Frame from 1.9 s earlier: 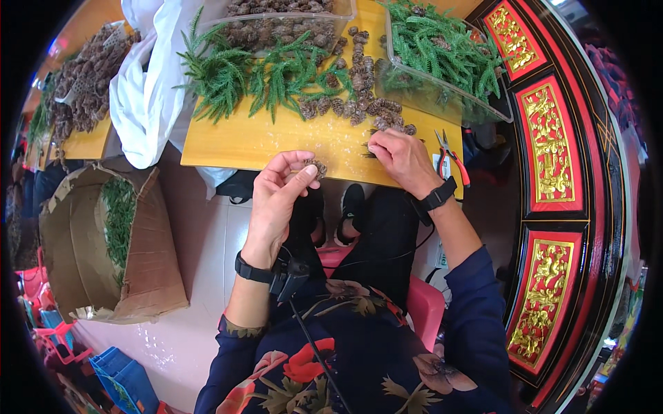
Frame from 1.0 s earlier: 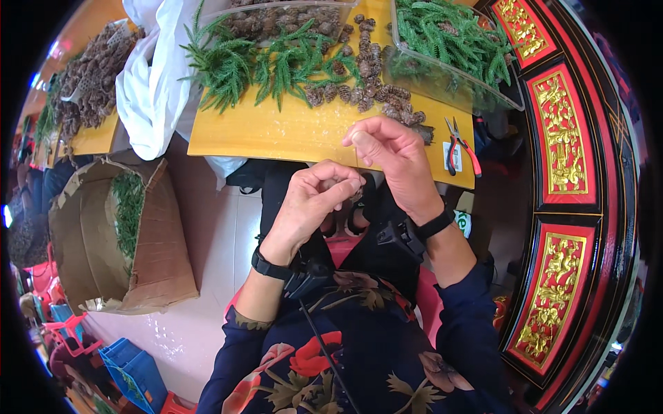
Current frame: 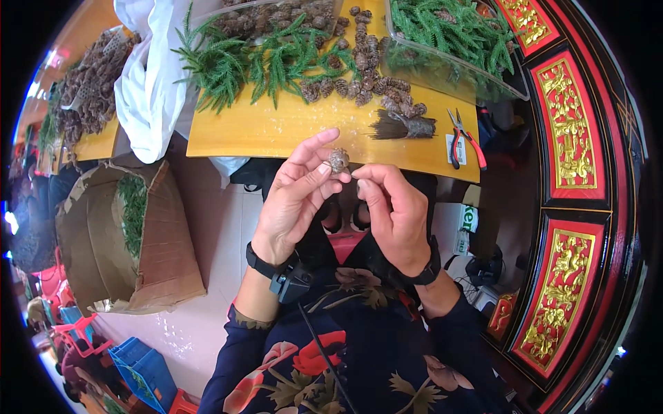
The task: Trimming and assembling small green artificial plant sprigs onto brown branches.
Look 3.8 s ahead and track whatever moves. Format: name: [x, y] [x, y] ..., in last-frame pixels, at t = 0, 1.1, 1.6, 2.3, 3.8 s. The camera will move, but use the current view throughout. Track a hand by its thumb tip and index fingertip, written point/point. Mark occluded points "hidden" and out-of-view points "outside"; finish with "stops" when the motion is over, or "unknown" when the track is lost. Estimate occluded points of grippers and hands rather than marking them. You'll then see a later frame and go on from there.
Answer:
thin brown wire: [350, 173] [360, 171] [356, 166] [335, 163] [355, 173]
left hand: [328, 166]/[333, 132] [335, 162]/[350, 146] [322, 163]/[339, 147] [325, 163]/[345, 154] [341, 182]/[342, 179]
right hand: [367, 179]/[362, 168] [368, 174]/[368, 166] [370, 171]/[372, 166] [372, 172]/[372, 169] [362, 164]/[362, 156]

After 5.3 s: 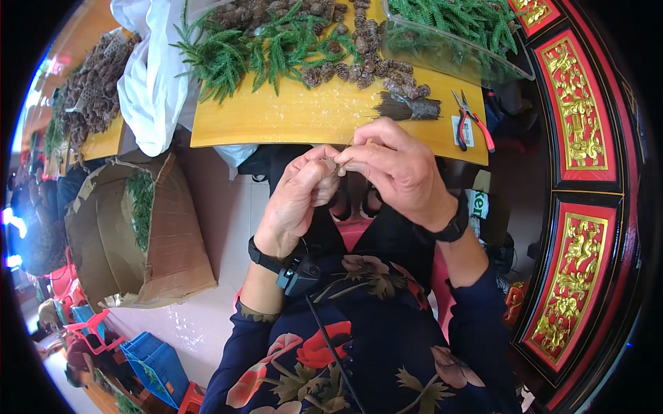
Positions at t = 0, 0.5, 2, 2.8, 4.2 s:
small brown pine cone: hidden hidden hidden [355, 163] [373, 133]
thin brown wire: [339, 165] [341, 167] [352, 173] hidden hidden
left hand: [328, 161]/[338, 169] [335, 161]/[341, 171] [345, 169]/[352, 180] [364, 159]/[359, 162] [338, 122]/[344, 107]
right hand: [353, 162]/[348, 151] [355, 165]/[349, 155] [365, 169]/[359, 163] [372, 157]/[366, 152] [391, 114]/[387, 113]

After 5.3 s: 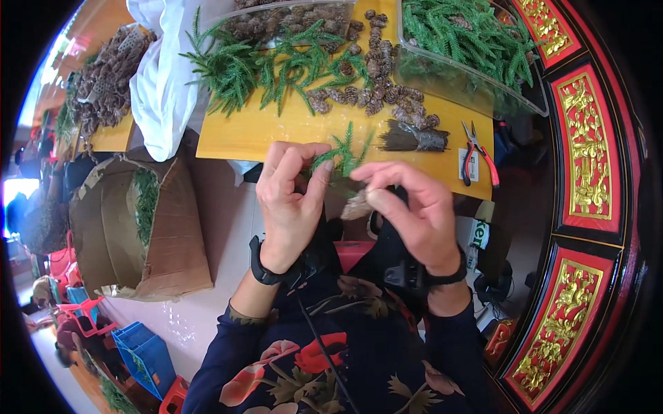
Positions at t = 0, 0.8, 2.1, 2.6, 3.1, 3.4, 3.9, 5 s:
small brown pine cone: [356, 206] hidden [338, 189] [343, 194] [352, 197] hidden hidden hidden
green artificial pine sprig: [340, 157] [351, 180] [331, 187] [332, 189] [343, 189] [334, 185] [332, 181] [356, 182]
left hand: [322, 165]/[319, 149] [336, 177]/[341, 166] [310, 180]/[321, 168] [312, 187]/[322, 177] [331, 197]/[335, 189] [335, 194]/[331, 184] [331, 192]/[323, 184] [351, 197]/[353, 187]
right hand: [374, 193]/[373, 189] [360, 186]/[368, 183] [348, 202]/[345, 195] [346, 198]/[373, 156] [354, 197]/[403, 150] [344, 197]/[388, 151] [349, 204]/[362, 149] [372, 193]/[370, 181]

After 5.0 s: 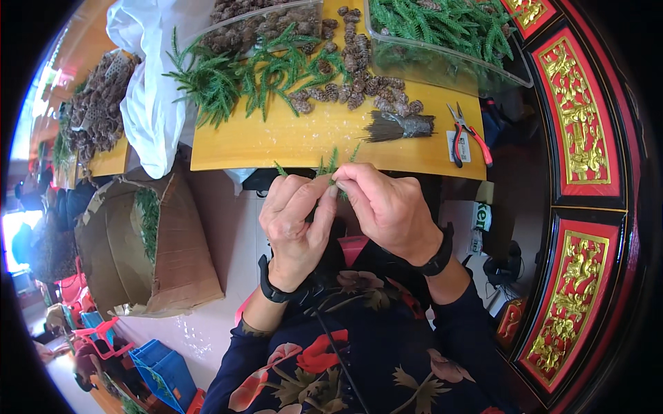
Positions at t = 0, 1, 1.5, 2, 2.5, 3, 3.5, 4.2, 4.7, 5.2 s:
small brown pine cone: hidden hidden [323, 216] [320, 239] [312, 241] [305, 244] hidden hidden [310, 242] [317, 224]
green artificial pine sprig: [329, 176] [322, 179] [334, 219] [331, 242] [333, 216] [314, 243] [309, 233] [323, 229] [319, 243] [323, 216]
left hand: [327, 191]/[327, 181] [313, 187]/[313, 175] [325, 204]/[329, 199] [329, 223]/[332, 224] [326, 210]/[325, 205] [314, 220]/[321, 220] [314, 223]/[317, 218] [314, 212]/[311, 211] [323, 214]/[329, 220] [322, 203]/[326, 202]
right hand: [346, 185]/[341, 173] [336, 179]/[334, 173] [336, 190]/[332, 184] [338, 219]/[330, 211] [343, 206]/[344, 198] [341, 215]/[327, 208] [330, 221]/[328, 209] [339, 212]/[339, 206] [345, 210]/[335, 207] [427, 146]/[448, 127]

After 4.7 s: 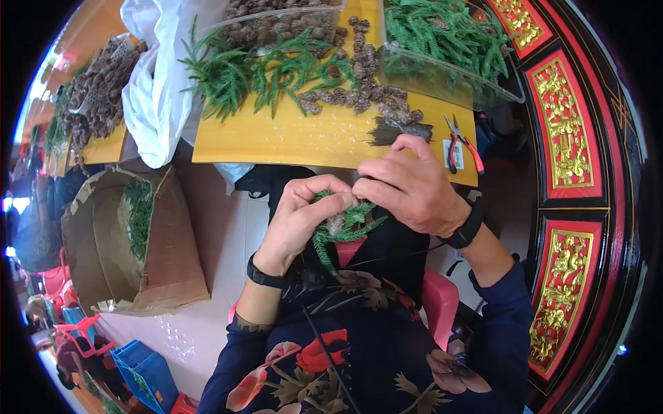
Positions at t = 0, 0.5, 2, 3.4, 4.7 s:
small brown pine cone: [335, 224] [336, 210] [342, 211] hidden hidden
green artificial pine sprig: [343, 225] [342, 202] [347, 211] [349, 194] [316, 186]
red and black needle-nose pliers: [458, 142] [452, 136] [388, 190] [386, 188] [354, 172]
left hand: [346, 198]/[351, 204] [342, 190]/[345, 190] [349, 190]/[354, 186] [356, 188]/[357, 175] [318, 181]/[318, 159]
right hand: [370, 193]/[363, 189] [431, 147]/[450, 130] [395, 202]/[397, 187] [383, 203]/[393, 200] [367, 191]/[359, 176]

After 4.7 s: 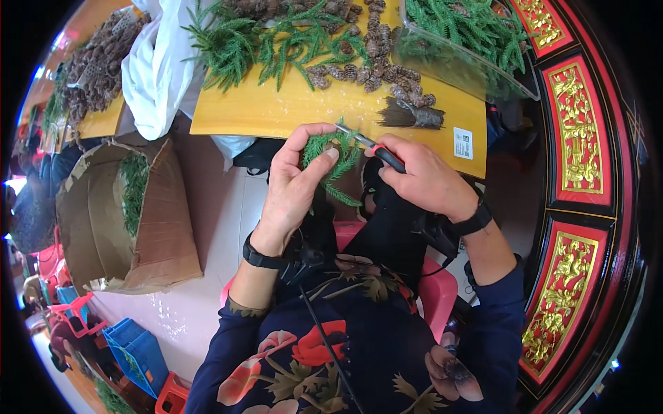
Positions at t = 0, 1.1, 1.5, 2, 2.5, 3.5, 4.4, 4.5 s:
green artificial pine sprig: [330, 159] [335, 155] [335, 151] [351, 148] [366, 167] hidden hidden hidden
red and black needle-nose pliers: [374, 148] [377, 152] [381, 155] [396, 150] [430, 163] [493, 129] [471, 131] [471, 131]
left hand: [334, 153]/[335, 129] [336, 156]/[336, 139] [339, 157]/[335, 134] [349, 153]/[347, 133] [376, 174]/[373, 151] [376, 180]/[366, 145] [311, 107]/[303, 88] [311, 101]/[305, 86]
right hand: [385, 170]/[377, 153] [379, 173]/[378, 164] [375, 175]/[377, 169] [383, 171]/[385, 162] [403, 180]/[405, 172] [477, 134]/[484, 132] [388, 126]/[386, 121] [388, 137]/[384, 133]

